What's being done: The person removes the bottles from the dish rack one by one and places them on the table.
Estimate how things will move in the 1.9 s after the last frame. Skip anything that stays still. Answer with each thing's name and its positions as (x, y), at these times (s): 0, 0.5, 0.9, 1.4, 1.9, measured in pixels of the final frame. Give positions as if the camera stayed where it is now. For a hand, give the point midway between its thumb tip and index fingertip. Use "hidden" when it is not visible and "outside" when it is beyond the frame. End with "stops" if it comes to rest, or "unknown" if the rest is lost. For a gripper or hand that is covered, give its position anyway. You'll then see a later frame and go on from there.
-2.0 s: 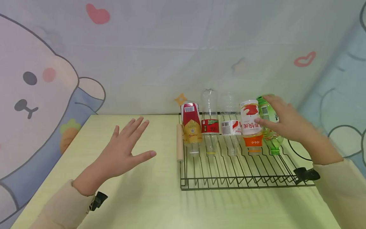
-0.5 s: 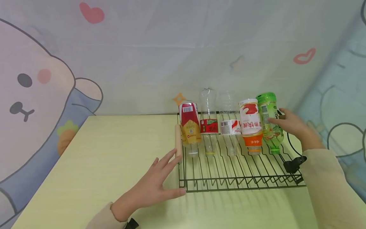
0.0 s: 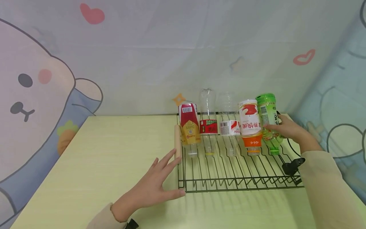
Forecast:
green tea bottle: (270, 124) (272, 121) (277, 102) (256, 94) (230, 102)
left hand: (183, 170) (182, 170) (182, 169) (180, 153) (177, 135)
right hand: (261, 120) (262, 120) (267, 104) (252, 95) (227, 104)

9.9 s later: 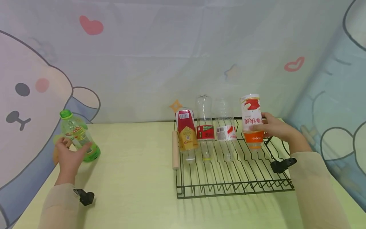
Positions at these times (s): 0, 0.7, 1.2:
white and orange drink bottle: (252, 121) (250, 108) (239, 108)
left hand: (82, 137) (72, 110) (116, 101)
right hand: (248, 120) (246, 109) (236, 110)

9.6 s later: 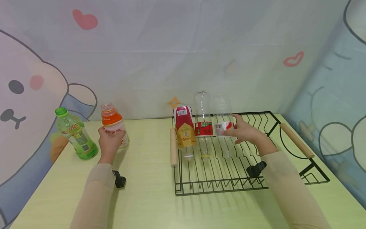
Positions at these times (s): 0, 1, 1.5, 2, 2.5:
clear water bottle with white and red label: (224, 127) (232, 104) (232, 104) (227, 106) (217, 115)
left hand: (119, 127) (112, 121) (121, 114) (136, 113) (149, 118)
right hand: (224, 122) (232, 105) (232, 105) (228, 106) (218, 115)

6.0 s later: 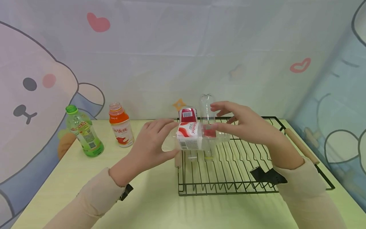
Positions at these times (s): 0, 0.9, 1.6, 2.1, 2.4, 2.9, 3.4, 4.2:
clear water bottle with white and red label: (186, 135) (167, 111) (157, 111) (149, 112) (146, 116) (146, 118) (146, 121) (147, 123)
left hand: (177, 136) (160, 118) (155, 118) (150, 119) (148, 121) (149, 123) (149, 125) (150, 126)
right hand: (208, 117) (216, 105) (214, 113) (212, 118) (211, 120) (210, 122) (209, 126) (208, 128)

